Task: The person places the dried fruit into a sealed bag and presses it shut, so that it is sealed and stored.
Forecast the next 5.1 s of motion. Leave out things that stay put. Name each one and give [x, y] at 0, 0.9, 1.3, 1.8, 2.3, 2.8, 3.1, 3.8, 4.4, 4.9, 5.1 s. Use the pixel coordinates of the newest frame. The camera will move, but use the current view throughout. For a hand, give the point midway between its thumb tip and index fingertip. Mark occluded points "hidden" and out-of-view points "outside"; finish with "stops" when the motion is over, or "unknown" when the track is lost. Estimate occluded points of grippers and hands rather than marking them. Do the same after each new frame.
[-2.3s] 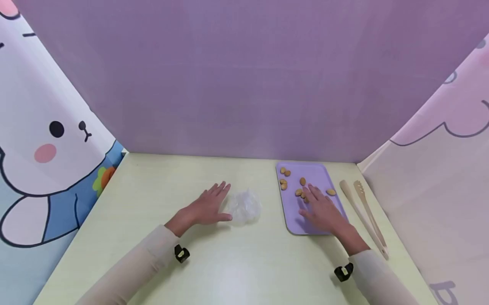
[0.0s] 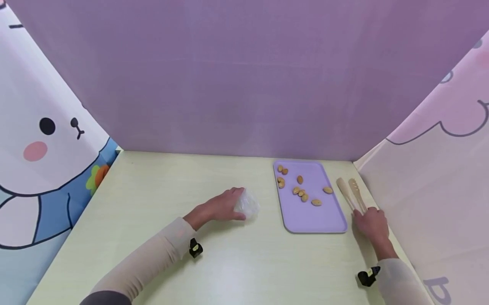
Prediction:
clear plastic zip bag: [247, 205] [239, 195] [236, 195] [236, 194] [236, 193] [236, 194] [237, 193] stops
beige tongs: [356, 201] [339, 184] [327, 186] [324, 188] [322, 188] [320, 188] [320, 188] [318, 187] [311, 184] [304, 183] [301, 183]
left hand: [243, 203] [236, 193] stops
right hand: [363, 213] [346, 195] [336, 193] [332, 197] [329, 198] [328, 198] [327, 197] [326, 196] [319, 193] [312, 192] [308, 192]

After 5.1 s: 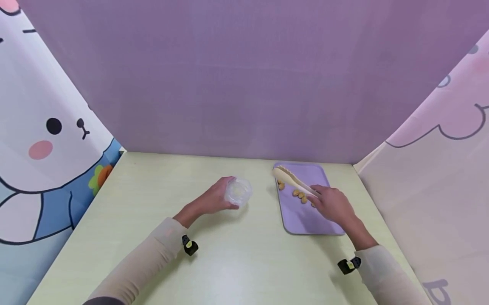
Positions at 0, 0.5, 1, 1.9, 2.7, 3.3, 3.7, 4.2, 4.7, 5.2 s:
beige tongs: [299, 184] [290, 184] [278, 185] [269, 188] [277, 184] [294, 183] [302, 184] [305, 187] [302, 188] [301, 188]
right hand: [307, 194] [299, 195] [290, 196] [281, 196] [287, 192] [303, 193] [313, 194] stops

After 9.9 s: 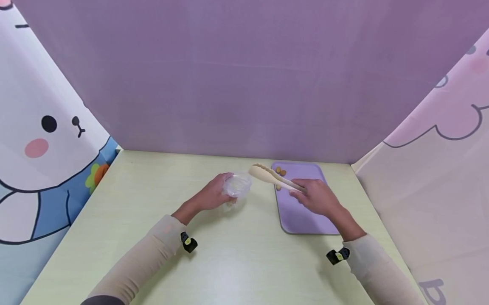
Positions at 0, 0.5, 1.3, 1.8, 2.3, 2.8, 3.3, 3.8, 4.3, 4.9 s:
beige tongs: [279, 180] [289, 181] [298, 186] [301, 192] [301, 194] [301, 194] [302, 193] [302, 188] [298, 184] [288, 180]
tan almond: [278, 187] [278, 187] [278, 187] [278, 187] [278, 187] [278, 187] [278, 184] [278, 180] [270, 176] [260, 169]
right hand: [289, 192] [298, 193] [307, 195] [310, 200] [311, 202] [311, 202] [312, 201] [312, 198] [308, 196] [299, 193]

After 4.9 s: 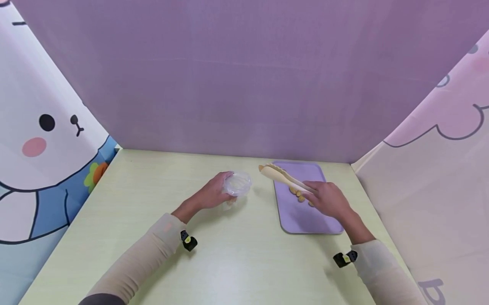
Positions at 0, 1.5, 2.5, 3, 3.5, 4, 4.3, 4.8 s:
beige tongs: [288, 180] [276, 181] [294, 174] [297, 174] [300, 175] [302, 177] stops
tan almond: [260, 169] [243, 185] hidden hidden hidden hidden hidden hidden
right hand: [300, 192] [287, 190] [301, 185] [304, 183] [308, 183] stops

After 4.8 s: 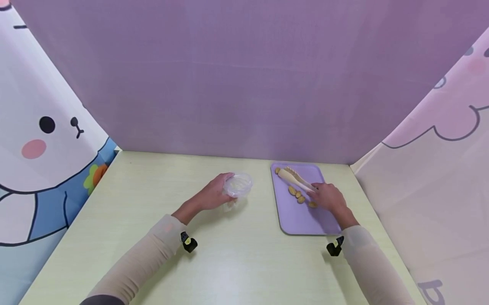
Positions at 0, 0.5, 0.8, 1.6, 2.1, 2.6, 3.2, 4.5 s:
beige tongs: [300, 181] [301, 180] [301, 180] [291, 179] [287, 176] [280, 179] [273, 181] [290, 172]
brown almond: hidden hidden hidden [265, 171] [260, 169] [251, 173] [244, 176] hidden
right hand: [308, 188] [310, 188] [310, 187] [299, 189] [296, 188] [290, 191] [284, 192] [299, 182]

